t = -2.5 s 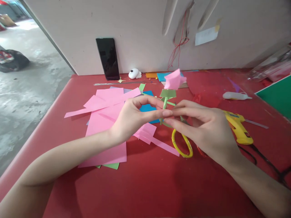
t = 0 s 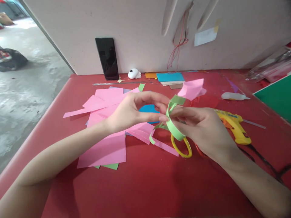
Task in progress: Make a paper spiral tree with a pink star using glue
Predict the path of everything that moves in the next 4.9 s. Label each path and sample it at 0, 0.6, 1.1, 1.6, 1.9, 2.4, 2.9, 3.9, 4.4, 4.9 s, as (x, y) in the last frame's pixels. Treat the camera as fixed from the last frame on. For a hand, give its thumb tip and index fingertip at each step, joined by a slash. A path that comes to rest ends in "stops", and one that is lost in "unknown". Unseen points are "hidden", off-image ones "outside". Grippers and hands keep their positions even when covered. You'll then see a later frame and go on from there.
green paper spiral tree with pink star: (176, 105) (179, 107) (182, 107) (182, 107) (182, 107) (180, 108) (176, 100) (179, 104) (182, 107) (186, 105)
left hand: (170, 122)/(172, 109) (174, 122)/(174, 113) (176, 122)/(167, 121) (178, 125)/(169, 122) (178, 118)/(166, 119) (178, 125)/(166, 119) (173, 114)/(160, 105) (171, 115)/(160, 101) (176, 127)/(165, 102) (175, 118)/(169, 116)
right hand: (159, 121)/(161, 121) (162, 124)/(161, 124) (162, 124)/(160, 123) (161, 124)/(159, 124) (160, 124)/(158, 125) (162, 125)/(162, 127) (172, 111)/(166, 112) (171, 114)/(173, 110) (169, 117)/(175, 113) (171, 114)/(179, 112)

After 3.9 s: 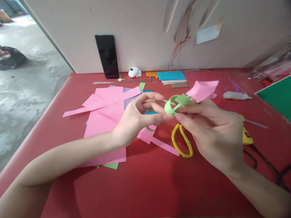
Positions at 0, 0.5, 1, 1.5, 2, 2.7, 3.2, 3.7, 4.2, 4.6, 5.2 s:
green paper spiral tree with pink star: (181, 103) (185, 106) (188, 105) (187, 106) (196, 98) (197, 97) (197, 99) (198, 100) (199, 101) (195, 99) (185, 96)
left hand: (172, 114)/(162, 100) (178, 126)/(167, 101) (177, 118)/(170, 116) (175, 115)/(173, 117) (167, 114)/(176, 110) (178, 125)/(180, 104) (174, 121)/(174, 101) (175, 120)/(167, 99) (176, 123)/(162, 101) (175, 119)/(162, 97) (175, 120)/(164, 103)
right hand: (173, 114)/(175, 109) (171, 117)/(178, 112) (173, 113)/(181, 111) (172, 114)/(181, 111) (183, 105)/(191, 102) (180, 105)/(187, 102) (180, 108)/(189, 107) (180, 110)/(186, 108) (180, 110)/(186, 108) (180, 105)/(187, 104) (177, 101)/(181, 100)

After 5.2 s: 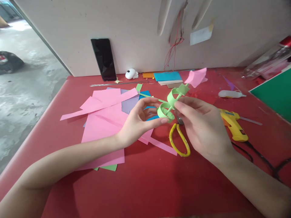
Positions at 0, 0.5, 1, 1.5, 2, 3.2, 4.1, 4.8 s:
green paper spiral tree with pink star: (178, 96) (173, 100) (170, 101) (172, 99) (181, 101) (176, 102) (174, 103) (173, 103)
left hand: (170, 120)/(159, 103) (168, 113)/(164, 115) (168, 111)/(163, 114) (166, 111)/(162, 112) (168, 113)/(168, 115) (166, 111)/(166, 114) (167, 112)/(160, 118) (168, 115)/(157, 116)
right hand: (171, 101)/(175, 101) (167, 107)/(169, 107) (164, 111)/(167, 106) (164, 111)/(168, 111) (166, 112)/(166, 113) (167, 111)/(170, 109) (165, 110)/(169, 112) (165, 109)/(168, 110)

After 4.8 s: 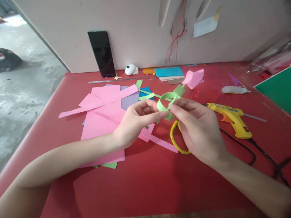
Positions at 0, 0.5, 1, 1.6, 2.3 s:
green paper spiral tree with pink star: (175, 99) (165, 92) (167, 99) (205, 80) (213, 86)
yellow hot glue gun: (232, 117) (231, 114) (251, 108) (229, 112) outside
left hand: (169, 111)/(157, 113) (164, 104)/(151, 105) (166, 109)/(153, 110) (204, 84)/(195, 86) (214, 88)/(203, 89)
right hand: (166, 105)/(169, 107) (220, 115)/(231, 115) (244, 114)/(245, 115) (225, 116)/(222, 116) (271, 103)/(267, 105)

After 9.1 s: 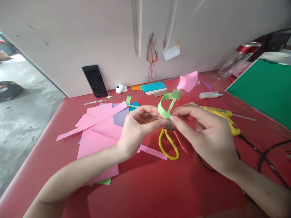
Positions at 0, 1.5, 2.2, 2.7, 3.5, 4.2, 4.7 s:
green paper spiral tree with pink star: (173, 102) (180, 103) (185, 108) (183, 107) (183, 107) (165, 93) (163, 96)
left hand: (172, 121)/(162, 115) (174, 125)/(166, 117) (175, 131)/(168, 120) (178, 132)/(169, 121) (178, 133)/(168, 123) (164, 113)/(154, 108) (164, 112)/(153, 104)
right hand: (171, 115)/(172, 120) (184, 109)/(184, 116) (175, 116)/(175, 113) (173, 114)/(173, 116) (172, 116)/(173, 116) (186, 111)/(187, 116) (159, 109)/(158, 110)

